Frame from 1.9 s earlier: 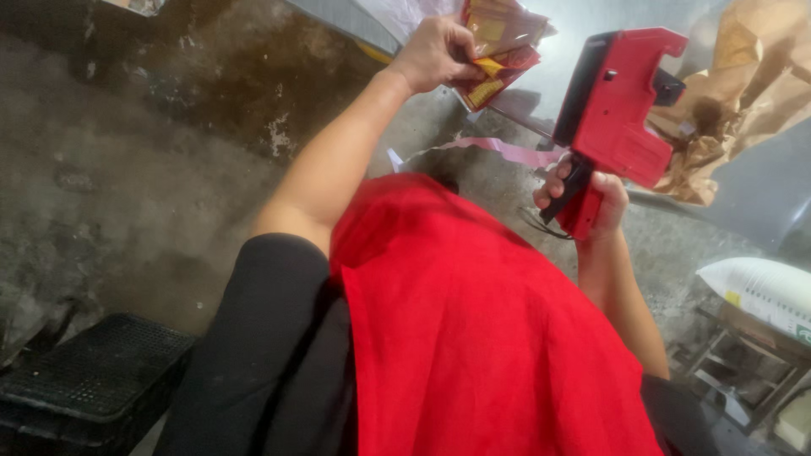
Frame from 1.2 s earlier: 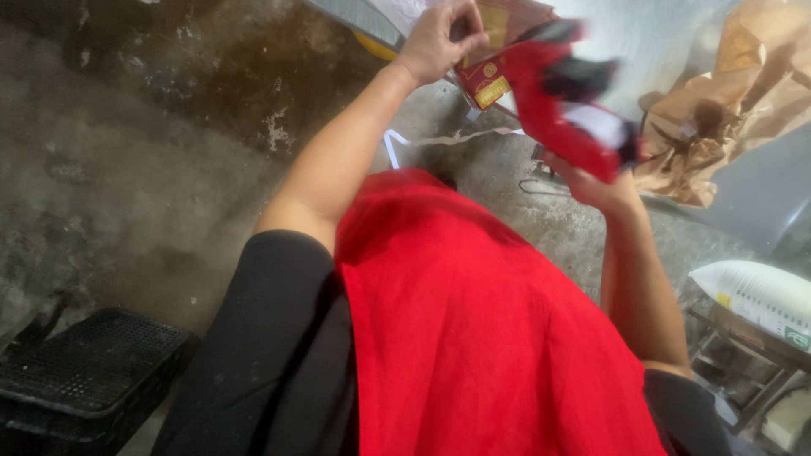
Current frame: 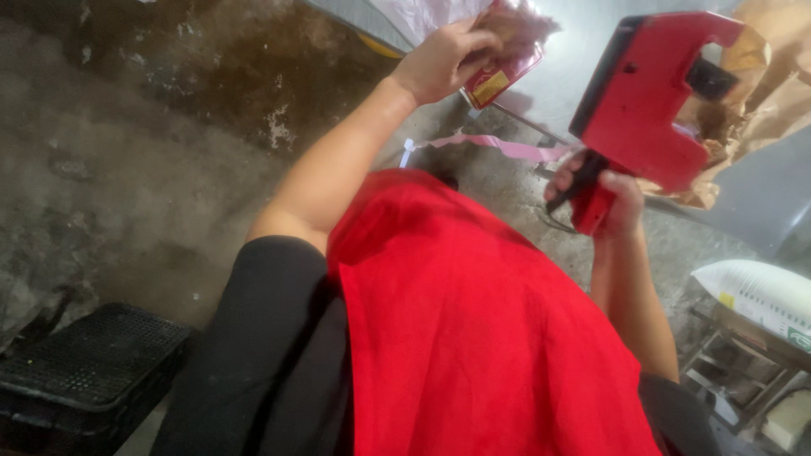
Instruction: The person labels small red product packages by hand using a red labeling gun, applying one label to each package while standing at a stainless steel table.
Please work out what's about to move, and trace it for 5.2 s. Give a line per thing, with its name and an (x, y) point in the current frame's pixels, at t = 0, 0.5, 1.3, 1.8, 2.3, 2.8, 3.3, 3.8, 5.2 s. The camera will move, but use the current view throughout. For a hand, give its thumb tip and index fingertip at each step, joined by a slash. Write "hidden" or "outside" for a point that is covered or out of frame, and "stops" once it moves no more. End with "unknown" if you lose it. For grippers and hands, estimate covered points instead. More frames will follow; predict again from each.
red labeling gun: (637, 111) (547, 107) (606, 124) (545, 109) (614, 121) (617, 122) (595, 124) (522, 113) (536, 114)
stack of red packages: (507, 53) (508, 34) (503, 57) (490, 59) (510, 57) (500, 59) (503, 57) (502, 37) (493, 45)
left hand: (485, 63)/(498, 46) (473, 62)/(484, 57) (480, 75)/(489, 58) (473, 40)/(489, 34) (479, 93)/(482, 73) (461, 78)/(483, 56) (483, 68)/(477, 60) (468, 33)/(479, 26) (468, 33)/(476, 21)
right hand: (608, 177)/(582, 162) (560, 167)/(590, 141) (601, 179)/(566, 180) (530, 156)/(562, 116) (590, 165)/(584, 160) (618, 182)/(578, 186) (588, 175)/(560, 162) (527, 175)/(547, 158) (521, 163)/(541, 134)

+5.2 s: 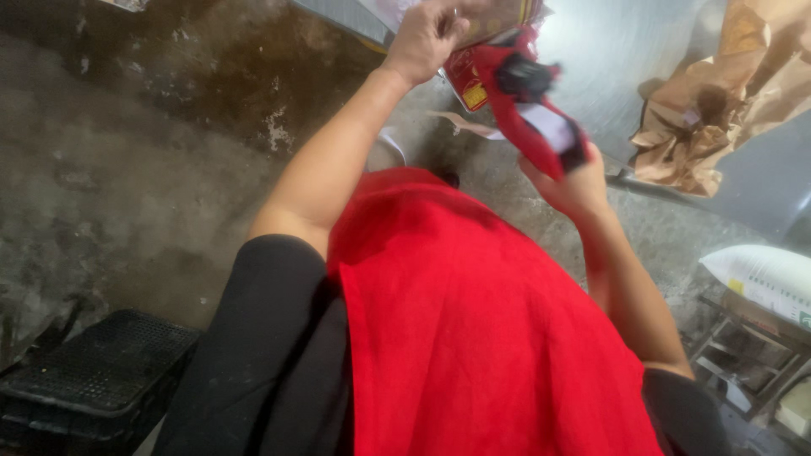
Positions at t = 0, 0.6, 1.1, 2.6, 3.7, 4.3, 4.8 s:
red labeling gun: (532, 108) (618, 107) (597, 126) (578, 119) (618, 85) (591, 101) (519, 67)
stack of red packages: (488, 38) (503, 51) (501, 50) (498, 53) (496, 48) (496, 46) (468, 36)
left hand: (463, 27)/(470, 14) (473, 81)/(477, 63) (476, 59)/(482, 42) (460, 69)/(485, 44) (471, 78)/(480, 41) (475, 24)/outside (453, 36)/(488, 14)
right hand: (518, 158)/(538, 128) (594, 168)/(574, 159) (591, 182)/(556, 184) (582, 171)/(545, 178) (618, 143)/(587, 136) (585, 159)/(550, 152) (498, 125)/(502, 111)

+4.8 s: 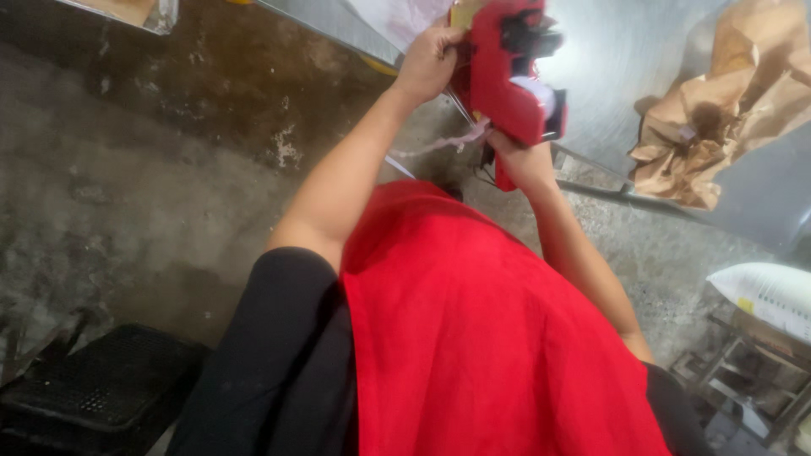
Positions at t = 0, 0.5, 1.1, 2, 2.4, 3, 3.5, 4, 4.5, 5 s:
red labeling gun: (513, 79) (551, 99) (556, 94) (551, 107) (601, 116) (606, 123) (608, 117) (548, 107) (538, 107) (537, 111)
stack of red packages: (464, 51) (480, 54) (482, 69) (490, 47) (503, 53) (506, 57) (497, 54) (487, 53) (487, 47) (487, 47)
left hand: (449, 51)/(483, 30) (455, 39)/(479, 34) (457, 55)/(486, 39) (466, 39)/(483, 29) (475, 74)/(483, 69) (475, 95)/(485, 69) (484, 60)/(486, 45) (476, 46)/(489, 46) (493, 62)/(491, 47) (495, 60)/(492, 52)
right hand: (494, 134)/(498, 121) (524, 151)/(530, 136) (535, 143)/(516, 142) (538, 168)/(544, 136) (593, 179)/(577, 169) (619, 175)/(582, 169) (642, 150)/(595, 159) (573, 140)/(534, 133) (562, 143)/(525, 130) (557, 147)/(521, 137)

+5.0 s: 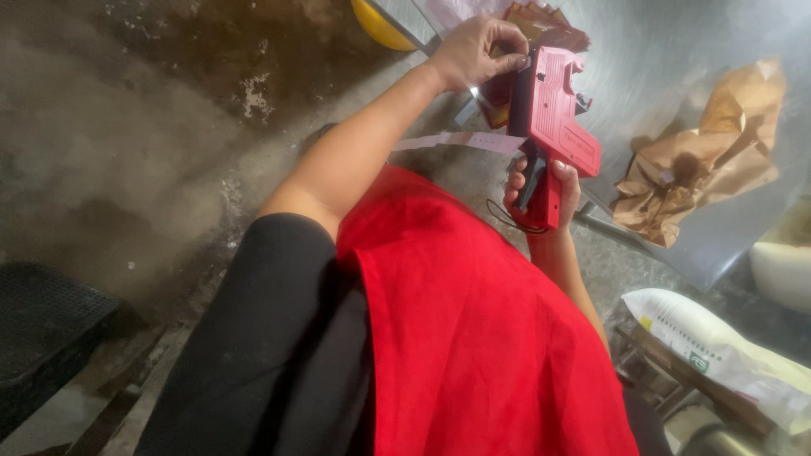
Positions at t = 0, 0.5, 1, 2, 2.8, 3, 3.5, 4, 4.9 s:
red labeling gun: (551, 127) (588, 135) (592, 145) (594, 132) (604, 146) (593, 125) (596, 150) (604, 153) (598, 112)
stack of red packages: (522, 51) (528, 66) (532, 64) (525, 62) (524, 68) (520, 71) (517, 69) (522, 63) (525, 66)
left hand: (525, 65)/(523, 56) (528, 52)/(521, 51) (517, 72)/(516, 69) (494, 53)/(517, 55) (493, 94)/(522, 59) (496, 66)/(526, 54) (488, 114)/(526, 77) (494, 96)/(496, 77) (518, 27)/(512, 34)
right hand: (561, 166)/(529, 148) (576, 181)/(551, 183) (597, 193)/(565, 172) (601, 179)/(567, 147) (621, 190)/(578, 178) (590, 182)/(571, 178) (588, 201)/(573, 193) (614, 199)/(579, 174) (602, 163)/(581, 157)

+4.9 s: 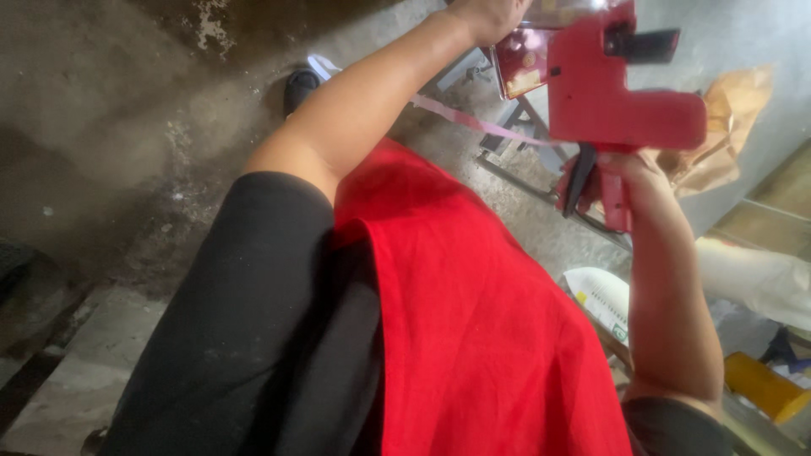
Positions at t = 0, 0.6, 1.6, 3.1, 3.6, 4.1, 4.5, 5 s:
red labeling gun: (610, 106) (599, 140) (615, 103) (602, 141) (556, 103) (611, 135) (621, 149) (595, 146)
stack of red packages: (530, 44) (543, 38) (537, 39) (543, 30) (552, 17) (546, 36) stops
left hand: outside/(520, 7) (515, 74)/(523, 54) outside/(522, 3) (524, 46)/(522, 39) (530, 8)/outside (523, 51)/(529, 46) (504, 61)/(508, 50) (530, 55)/(542, 37)
right hand: (607, 159)/(582, 150) (589, 193)/(570, 185) (603, 170)/(578, 158) (618, 189)/(581, 161) (556, 168)/(563, 151) (586, 189)/(560, 170) (612, 205)/(581, 198) (592, 194)/(554, 175)

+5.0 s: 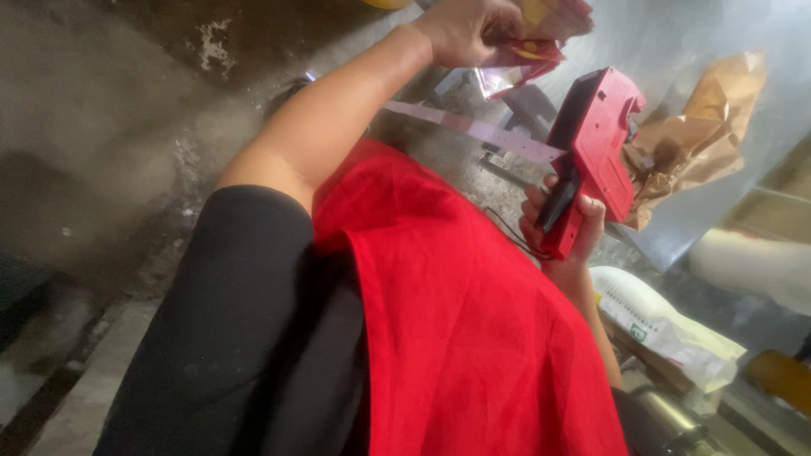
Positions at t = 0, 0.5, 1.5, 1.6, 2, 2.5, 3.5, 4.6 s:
red labeling gun: (590, 152) (601, 148) (578, 148) (591, 152) (620, 149) (602, 156) (574, 159) (567, 156)
left hand: (522, 63)/(533, 45) (520, 54)/(520, 45) (515, 36)/(528, 36) (522, 51)/(553, 33) (497, 67)/(499, 55) (490, 69)/(489, 55) (510, 36)/(514, 19) (507, 38)/(517, 38)
right hand: (589, 201)/(551, 182) (595, 212)/(561, 166) (572, 199)/(573, 179) (569, 213)/(566, 181) (568, 220)/(551, 211) (579, 221)/(555, 198) (585, 212)/(548, 200) (558, 208)/(545, 196)

